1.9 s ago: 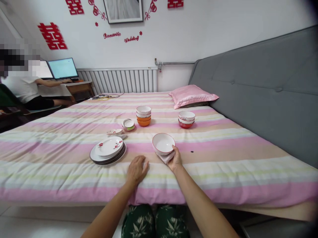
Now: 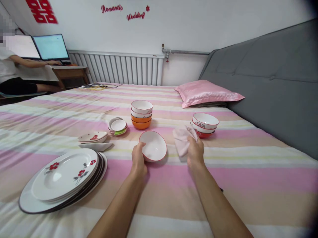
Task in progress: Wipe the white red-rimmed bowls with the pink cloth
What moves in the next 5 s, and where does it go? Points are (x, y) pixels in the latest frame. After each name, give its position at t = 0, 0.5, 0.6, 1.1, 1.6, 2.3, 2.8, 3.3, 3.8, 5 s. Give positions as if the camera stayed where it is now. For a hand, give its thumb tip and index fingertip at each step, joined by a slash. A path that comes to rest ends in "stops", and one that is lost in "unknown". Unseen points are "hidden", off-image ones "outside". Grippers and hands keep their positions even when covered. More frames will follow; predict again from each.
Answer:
white red-rimmed floral bowl: (153, 146) (155, 146) (156, 147) (158, 147) (160, 150) (163, 150) (164, 149) (165, 149) (167, 150) (166, 155)
pink cloth: (183, 139) (151, 158) (151, 162) (159, 164) (179, 133) (171, 140) (171, 143) (168, 151) (173, 160) (166, 143)
right hand: (186, 137)/(187, 130) (145, 169)/(141, 151) (147, 175)/(142, 156) (163, 171)/(150, 164) (181, 138)/(176, 127) (168, 145)/(167, 140) (166, 151)/(164, 145) (164, 156)/(160, 155) (166, 152)/(163, 148) (173, 146)/(164, 141)

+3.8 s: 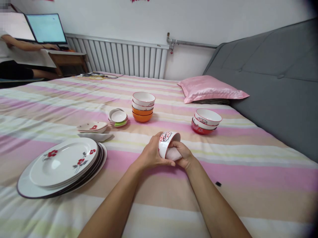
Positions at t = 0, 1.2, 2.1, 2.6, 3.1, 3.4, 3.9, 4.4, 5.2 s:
white red-rimmed floral bowl: (168, 143) (166, 149) (172, 147) (172, 147) (170, 149) (171, 149) (171, 149) (171, 142) (167, 142)
pink cloth: (173, 153) (168, 136) (173, 132) (181, 137) (171, 141) (172, 140) (172, 139) (183, 133) (173, 136)
left hand: (176, 166)/(165, 132) (174, 160)/(165, 133) (179, 168)/(170, 133) (178, 167)/(162, 128) (177, 166)/(159, 127) (179, 167)/(160, 127) (179, 170)/(165, 129) (176, 156)/(169, 133) (166, 153)/(165, 135)
right hand: (167, 145)/(164, 142) (175, 140)/(166, 134) (175, 131)/(170, 132) (188, 125)/(170, 131) (176, 144)/(162, 140) (182, 151)/(165, 138) (178, 143)/(165, 134) (180, 138)/(177, 128) (175, 143)/(166, 130)

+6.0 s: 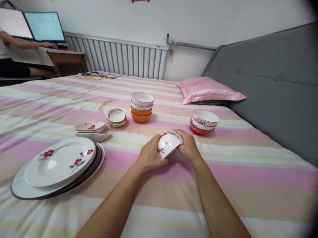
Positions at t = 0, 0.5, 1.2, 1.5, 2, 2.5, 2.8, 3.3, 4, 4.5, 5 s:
white red-rimmed floral bowl: (169, 144) (172, 146) (171, 145) (170, 145) (166, 147) (167, 146) (167, 140) (167, 142) (163, 145) (162, 142) (161, 142)
pink cloth: (177, 136) (183, 136) (182, 135) (181, 135) (169, 141) (172, 139) (179, 135) (178, 137) (165, 136) (170, 138) (170, 138)
left hand: (165, 159)/(165, 137) (171, 169)/(165, 136) (166, 161)/(166, 143) (166, 161)/(165, 143) (165, 160)/(163, 146) (172, 165)/(161, 133) (171, 157)/(158, 128) (164, 156)/(164, 135) (164, 153)/(162, 134) (164, 151)/(160, 134) (165, 151)/(158, 133)
right hand: (175, 142)/(168, 131) (179, 142)/(172, 132) (175, 143)/(171, 134) (176, 144)/(170, 134) (172, 146)/(161, 139) (175, 144)/(163, 135) (175, 139)/(171, 130) (172, 140)/(171, 133) (168, 146)/(156, 136) (169, 148)/(165, 131) (164, 151)/(164, 129)

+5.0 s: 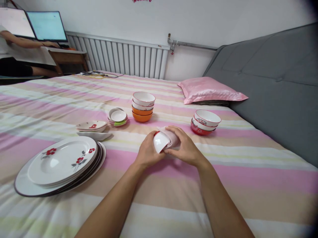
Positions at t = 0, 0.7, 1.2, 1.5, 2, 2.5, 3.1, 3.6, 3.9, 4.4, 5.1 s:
white red-rimmed floral bowl: (162, 141) (163, 141) (163, 141) (159, 142) (147, 135) (147, 136) (146, 132) (158, 137) (164, 142) (164, 145) (166, 145)
pink cloth: (171, 138) (173, 135) (175, 135) (179, 136) (179, 133) (168, 147) (169, 143) (180, 131) (174, 123) (163, 137) (166, 137)
left hand: (166, 151)/(159, 133) (163, 150)/(160, 133) (163, 150)/(159, 132) (158, 144)/(152, 133) (147, 136)/(137, 131) (147, 136)/(138, 131) (145, 135)/(135, 129) (159, 144)/(151, 130) (168, 149)/(159, 133) (167, 152)/(165, 140) (165, 153)/(164, 137)
right hand: (166, 150)/(165, 129) (176, 142)/(171, 128) (175, 132)/(170, 127) (180, 130)/(177, 126) (192, 127)/(192, 123) (168, 138)/(176, 130) (178, 141)/(174, 135) (186, 127)/(184, 122) (173, 132)/(170, 123) (178, 149)/(162, 136) (173, 143)/(162, 134)

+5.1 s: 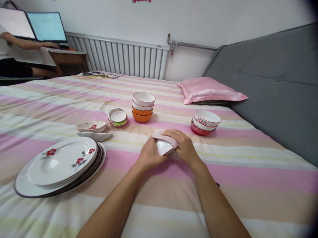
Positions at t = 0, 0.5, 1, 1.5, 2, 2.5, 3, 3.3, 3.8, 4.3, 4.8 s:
pink cloth: (166, 137) (178, 137) (166, 137) (162, 138) (175, 136) (177, 136) (167, 135) (163, 137) (170, 134) (175, 143) (175, 136)
right hand: (174, 143)/(162, 134) (176, 143)/(170, 133) (172, 146)/(160, 137) (168, 146)/(157, 138) (176, 142)/(166, 133) (177, 143)/(169, 133) (172, 142)/(163, 134) (168, 142)/(159, 136) (178, 143)/(165, 132) stops

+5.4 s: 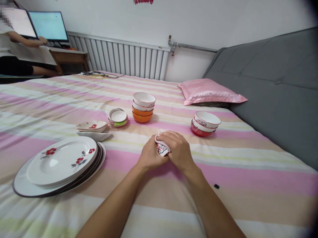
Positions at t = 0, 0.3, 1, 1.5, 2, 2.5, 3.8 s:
white red-rimmed floral bowl: (164, 146) (167, 145) (170, 143) (170, 143) (168, 147) (168, 146) (161, 153)
pink cloth: (161, 139) (172, 137) (176, 152) (179, 140) (168, 137) (170, 136) (163, 158)
left hand: (170, 154)/(165, 141) (167, 156)/(164, 139) (172, 160)/(166, 137) (167, 160)/(165, 141) (167, 160)/(165, 143) (168, 159)/(165, 142) (147, 142)/(153, 147)
right hand: (166, 144)/(156, 139) (174, 143)/(164, 135) (173, 143)/(171, 135) (178, 143)/(170, 132) (172, 142)/(163, 137) (175, 143)/(163, 135) (169, 159)/(167, 155)

